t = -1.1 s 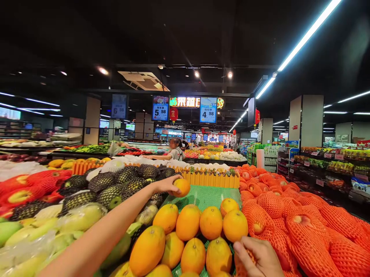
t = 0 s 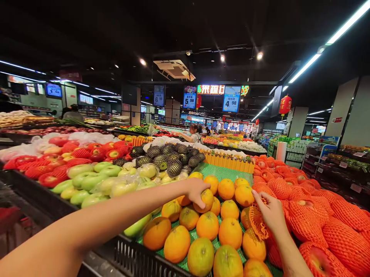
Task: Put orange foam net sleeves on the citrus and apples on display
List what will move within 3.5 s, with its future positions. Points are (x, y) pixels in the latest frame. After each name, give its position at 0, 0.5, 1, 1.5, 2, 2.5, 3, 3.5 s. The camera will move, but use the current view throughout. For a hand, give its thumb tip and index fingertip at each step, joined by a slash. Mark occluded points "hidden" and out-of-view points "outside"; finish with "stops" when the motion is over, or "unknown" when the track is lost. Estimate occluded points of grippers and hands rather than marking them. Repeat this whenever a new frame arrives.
orange foam net sleeve: (258, 221) (258, 221) (257, 222) (258, 221) (257, 221) (261, 213) (262, 216) (267, 217)
large oval orange: (184, 201) (184, 201) (185, 197) (186, 194) (186, 194) (214, 201) stops
left hand: (203, 210)/(207, 191) (201, 215)/(207, 193) (203, 188)/(198, 185) (181, 206)/(194, 184) (187, 205)/(195, 180) (218, 181)/(218, 183) (246, 183)/(243, 180) (244, 189)/(244, 183)
right hand: (252, 193)/(261, 207) (251, 194)/(260, 207) (250, 194)/(258, 207) (251, 194)/(258, 207) (251, 194)/(258, 207) (268, 191)/(267, 201) (266, 194)/(264, 205) (270, 195)/(268, 208)

